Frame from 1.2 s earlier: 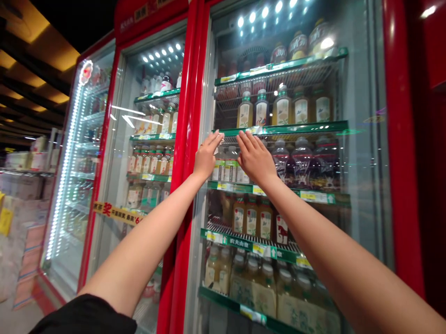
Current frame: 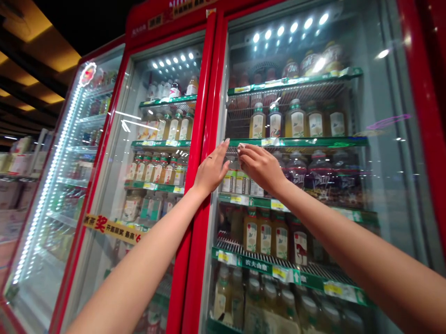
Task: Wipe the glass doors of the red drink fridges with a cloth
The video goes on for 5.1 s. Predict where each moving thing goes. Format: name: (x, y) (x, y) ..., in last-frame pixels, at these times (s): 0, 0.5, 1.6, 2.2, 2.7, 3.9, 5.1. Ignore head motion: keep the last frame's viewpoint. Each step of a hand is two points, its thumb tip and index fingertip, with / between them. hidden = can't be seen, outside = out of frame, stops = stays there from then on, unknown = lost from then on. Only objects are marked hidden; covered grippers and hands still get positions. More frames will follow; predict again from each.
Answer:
small white wiping cloth: (241, 148) (241, 150) (267, 140) (278, 140) (283, 141) (290, 149) (311, 147)
left hand: (227, 162)/(232, 140) (227, 165)/(236, 149) (261, 183)/(267, 160) (260, 181)/(266, 158) (261, 181)/(266, 158) (261, 182)/(266, 160) (260, 184)/(265, 162)
right hand: (242, 160)/(237, 160) (247, 163)/(235, 153) (272, 155)/(259, 145) (276, 156)/(263, 142) (288, 153)/(276, 139) (296, 163)/(281, 146) (314, 164)/(296, 146)

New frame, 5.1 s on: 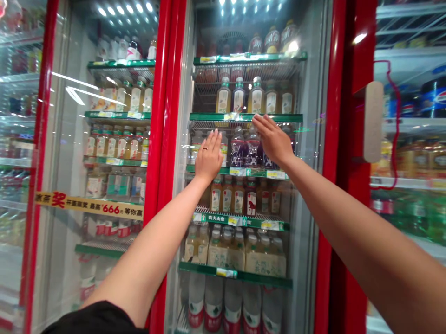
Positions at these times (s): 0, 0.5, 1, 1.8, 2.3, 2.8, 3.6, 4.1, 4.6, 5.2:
small white wiping cloth: (256, 118) (265, 115) (270, 116) (264, 128) (272, 129) (286, 124) (308, 119) (314, 115) (322, 114) (322, 118)
left hand: (218, 151)/(222, 132) (249, 152)/(254, 131) (250, 156)/(251, 136) (250, 156)/(252, 137) (250, 156)/(252, 135) (251, 156)/(254, 133) (283, 158)/(287, 136) stops
right hand: (258, 133)/(245, 117) (268, 132)/(257, 114) (274, 134)/(263, 115) (272, 143)/(258, 127) (282, 144)/(266, 129) (293, 140)/(279, 123) (305, 134)/(299, 116) (310, 131)/(307, 112) (320, 130)/(317, 109) (318, 132)/(316, 114)

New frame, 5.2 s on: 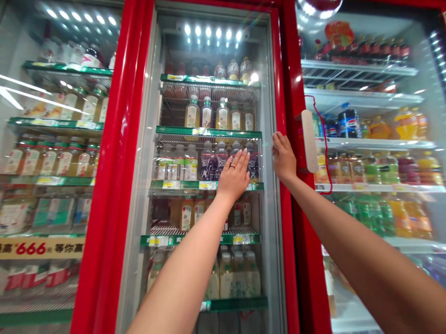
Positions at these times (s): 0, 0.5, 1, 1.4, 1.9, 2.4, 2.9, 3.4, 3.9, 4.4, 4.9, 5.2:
small white wiping cloth: (275, 137) (274, 145) (273, 145) (276, 145) (274, 148) (269, 149) (273, 140) (270, 142) (268, 143) (255, 146) (248, 144) (242, 138)
left hand: (246, 173)/(249, 154) (246, 172)/(248, 154) (247, 172)/(248, 154) (247, 172)/(249, 154) (247, 173)/(250, 153) (247, 173)/(250, 153) (247, 173)/(250, 153) (246, 173)/(249, 154) (238, 176)/(246, 160) (219, 178)/(230, 159) stops
right hand: (274, 149)/(270, 134) (275, 161)/(268, 144) (276, 161)/(269, 143) (276, 159)/(271, 142) (275, 165)/(270, 146) (270, 164)/(262, 147) (275, 154)/(267, 137) (272, 157)/(265, 140) (270, 157)/(262, 141) (259, 161)/(248, 146) (258, 159)/(243, 144) (248, 152)/(237, 136)

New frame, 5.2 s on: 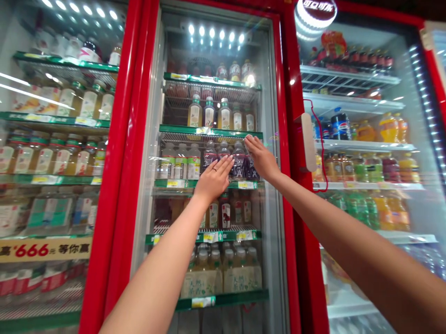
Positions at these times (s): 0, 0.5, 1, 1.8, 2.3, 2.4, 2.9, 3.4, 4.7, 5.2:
small white wiping cloth: (247, 138) (247, 137) (245, 134) (227, 146) (219, 147) (220, 146) (212, 151) (208, 152) (215, 138) (212, 139)
left hand: (226, 177)/(234, 161) (221, 173)/(227, 151) (216, 176)/(218, 152) (202, 181)/(217, 166) (199, 182)/(212, 166) (199, 182)/(211, 166) (192, 178)/(203, 160) (193, 178)/(202, 162) (180, 185)/(190, 166) (179, 185)/(187, 164)
right hand: (252, 152)/(242, 137) (251, 151)/(240, 136) (249, 151)/(238, 133) (238, 160)/(219, 146) (231, 162)/(212, 148) (233, 161)/(215, 149) (227, 164)/(206, 153) (224, 165)/(202, 155) (224, 154)/(207, 138) (222, 154)/(203, 138)

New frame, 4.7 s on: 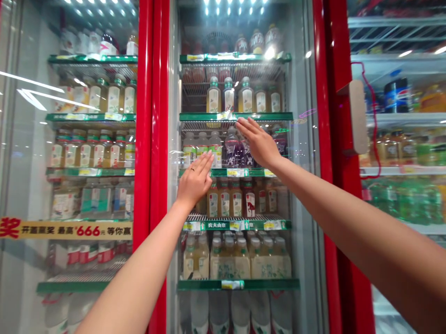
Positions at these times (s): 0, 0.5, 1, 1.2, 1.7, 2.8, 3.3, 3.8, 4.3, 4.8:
small white wiping cloth: (240, 122) (237, 122) (229, 127) (223, 122) (227, 113) (210, 114) (197, 112) (193, 116) (170, 114) (168, 125)
left hand: (205, 174)/(215, 153) (204, 173)/(213, 151) (204, 174)/(212, 151) (203, 174)/(211, 152) (204, 176)/(212, 153) (204, 176)/(211, 153) (205, 177)/(212, 160) (172, 162)/(176, 135) (159, 166)/(155, 138) (160, 166)/(155, 138)
right hand: (251, 138)/(232, 122) (249, 138)/(228, 122) (244, 143)/(220, 131) (237, 140)/(215, 124) (241, 134)/(220, 114) (227, 130)/(204, 117) (213, 128)/(191, 116) (193, 122)/(184, 123) (178, 119)/(166, 119) (174, 131)/(163, 128)

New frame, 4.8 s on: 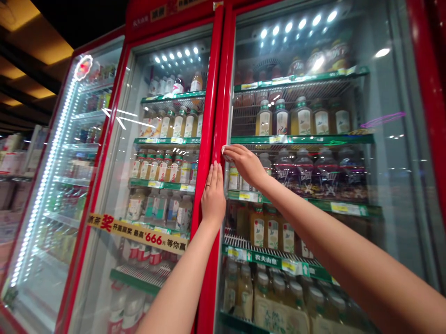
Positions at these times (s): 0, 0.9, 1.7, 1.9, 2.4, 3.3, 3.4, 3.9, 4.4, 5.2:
small white wiping cloth: (225, 150) (242, 169) (233, 161) (230, 163) (230, 165) (239, 166) (233, 161) (237, 164) (247, 167) (274, 163)
left hand: (214, 188)/(218, 165) (239, 179)/(244, 161) (227, 168)/(237, 151) (224, 172)/(231, 151) (224, 175)/(233, 155) (230, 177)/(244, 158) (225, 174)/(238, 155) (230, 177)/(244, 155) (237, 182)/(253, 157) (262, 176)/(279, 153)
right hand: (231, 156)/(221, 153) (239, 166)/(237, 166) (277, 203)/(272, 183) (279, 205)/(282, 186) (277, 204)/(274, 184) (278, 204)/(274, 185) (281, 206)/(274, 187) (312, 215)/(312, 199) (312, 215)/(313, 199) unknown

